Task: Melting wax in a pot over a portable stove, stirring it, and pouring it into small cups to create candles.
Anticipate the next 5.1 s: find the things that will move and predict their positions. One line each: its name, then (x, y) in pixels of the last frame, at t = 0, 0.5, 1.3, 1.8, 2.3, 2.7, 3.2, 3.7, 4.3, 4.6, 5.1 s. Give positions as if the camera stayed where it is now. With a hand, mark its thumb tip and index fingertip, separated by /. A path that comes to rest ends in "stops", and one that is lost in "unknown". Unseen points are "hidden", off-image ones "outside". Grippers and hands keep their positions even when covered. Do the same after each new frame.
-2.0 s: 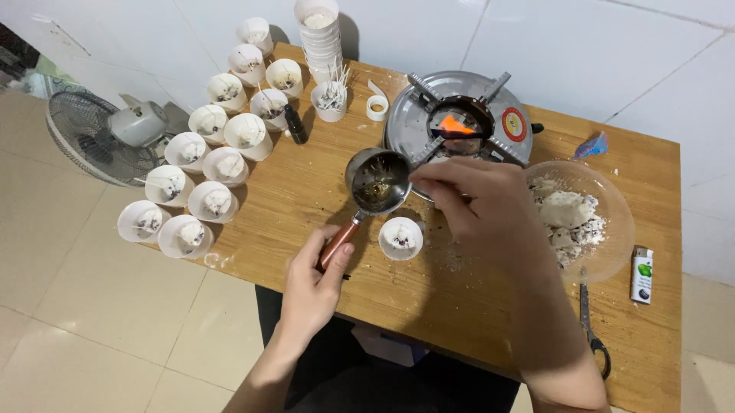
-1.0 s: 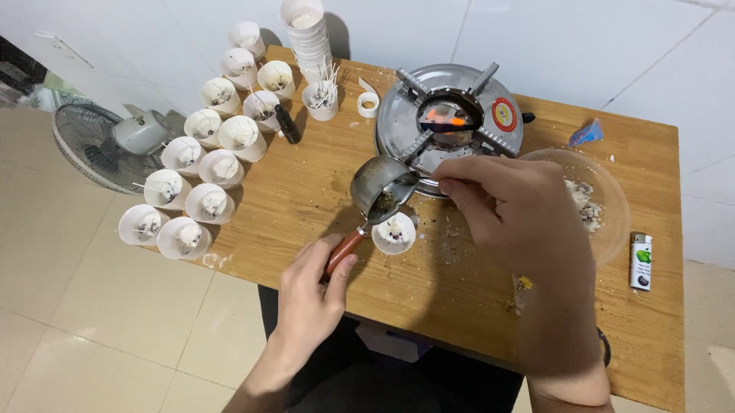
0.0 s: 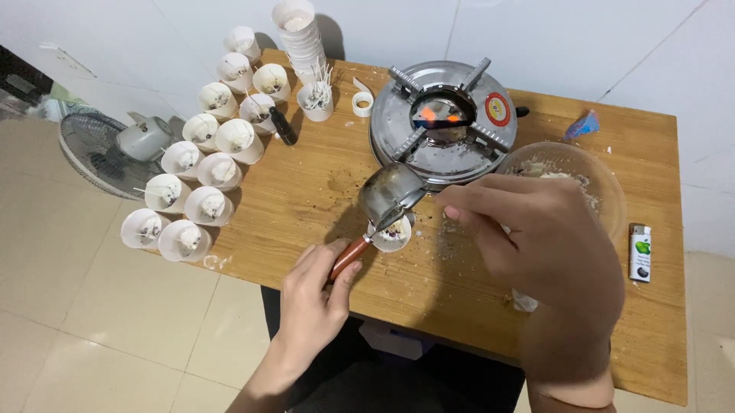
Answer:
small steel pot with wooden handle: (390, 196) (393, 200) (392, 208) (388, 201) (372, 197) (313, 185) (317, 180) (318, 171) (322, 179) stops
metal spoon: (427, 192) (441, 198) (453, 231) (426, 229) (398, 213) (338, 185) stops
white paper candle cup: (392, 234) (392, 234) (392, 234) (392, 234) (392, 234) (387, 233) (397, 237) (419, 236) (417, 236) (411, 231) (414, 238)
left hand: (356, 263)/(350, 250) (357, 264)/(354, 251) (356, 265)/(353, 249) (353, 259)/(352, 245) (329, 247)/(344, 251) (293, 230)/(306, 238) (307, 226)/(316, 231) (307, 219)/(297, 205) (327, 223)/(303, 207) stops
right hand: (458, 204)/(440, 206) (476, 208)/(461, 203) (482, 239)/(471, 236) (474, 244)/(463, 242) (416, 244)/(426, 195) (374, 261)/(402, 195) (383, 257)/(422, 194) (404, 260)/(459, 198) (406, 269)/(422, 195) (400, 271)/(410, 189) (409, 268)/(410, 193)

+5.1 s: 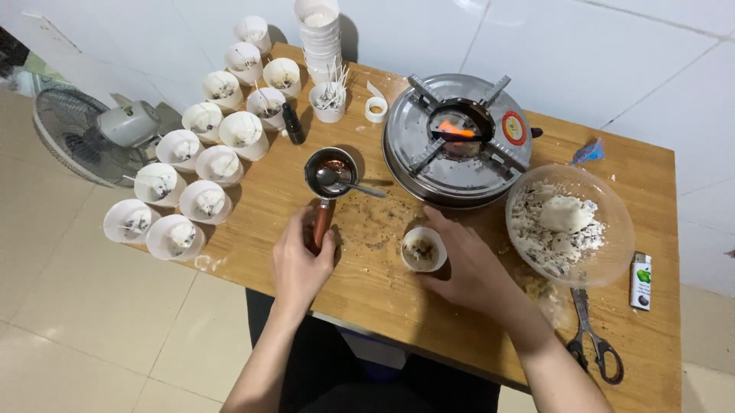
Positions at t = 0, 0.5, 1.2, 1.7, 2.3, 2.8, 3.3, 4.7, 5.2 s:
black-handled scissors: (587, 334) (587, 334) (587, 334) (587, 334) (587, 334) (587, 334) (587, 334) (539, 230) (509, 221)
yellow dried flower: hidden hidden hidden hidden hidden hidden hidden (495, 234) (474, 225)
left hand: (333, 233)/(312, 207) (335, 243)/(318, 213) (337, 245)/(318, 214) (331, 242)/(311, 219) (401, 327)/(382, 262) (485, 363)/(490, 331) (480, 332)/(478, 292) (488, 235)/(496, 225) (465, 226)/(471, 228)
right hand: (417, 282)/(425, 204) (419, 276)/(435, 202) (418, 283)/(445, 199) (466, 238)/(460, 245) (432, 340)/(447, 244) outside/(361, 383) (517, 372)/(502, 362) (516, 248)/(513, 231) (520, 265)/(511, 217)

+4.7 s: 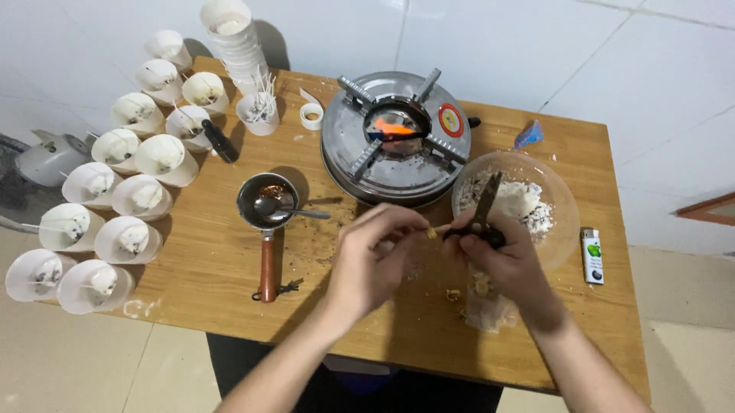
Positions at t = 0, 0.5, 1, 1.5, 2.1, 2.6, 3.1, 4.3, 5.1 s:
black-handled scissors: (480, 221) (448, 217) (409, 285) stops
yellow dried flower: (432, 233) (411, 226) (366, 251) stops
left hand: (425, 235)/(431, 224) (402, 228)/(408, 230) (363, 254)/(364, 257) (359, 251)/(359, 259) stops
right hand: (461, 243)/(455, 226) (464, 261)/(450, 212) (420, 309)/(391, 293) (409, 309)/(390, 298) stops

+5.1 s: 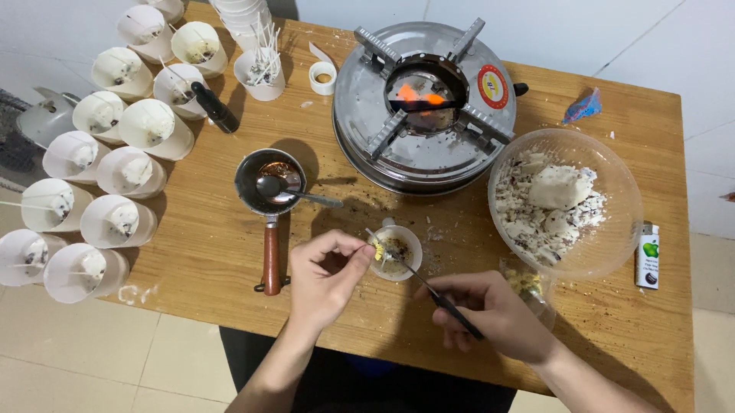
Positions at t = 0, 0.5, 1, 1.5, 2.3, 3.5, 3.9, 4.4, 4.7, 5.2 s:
black-handled scissors: (428, 288) (429, 287) (431, 287) (438, 286) (435, 287) (437, 287) (438, 288) (440, 287) (434, 288) (445, 286)
right hand: (430, 317)/(413, 300) (430, 318)/(413, 301) (431, 315)/(414, 299) (438, 312)/(421, 299) (436, 314)/(423, 300) (438, 314)/(424, 301) (438, 315)/(424, 302) (440, 314)/(425, 300) (436, 316)/(423, 302) (442, 309)/(429, 298)

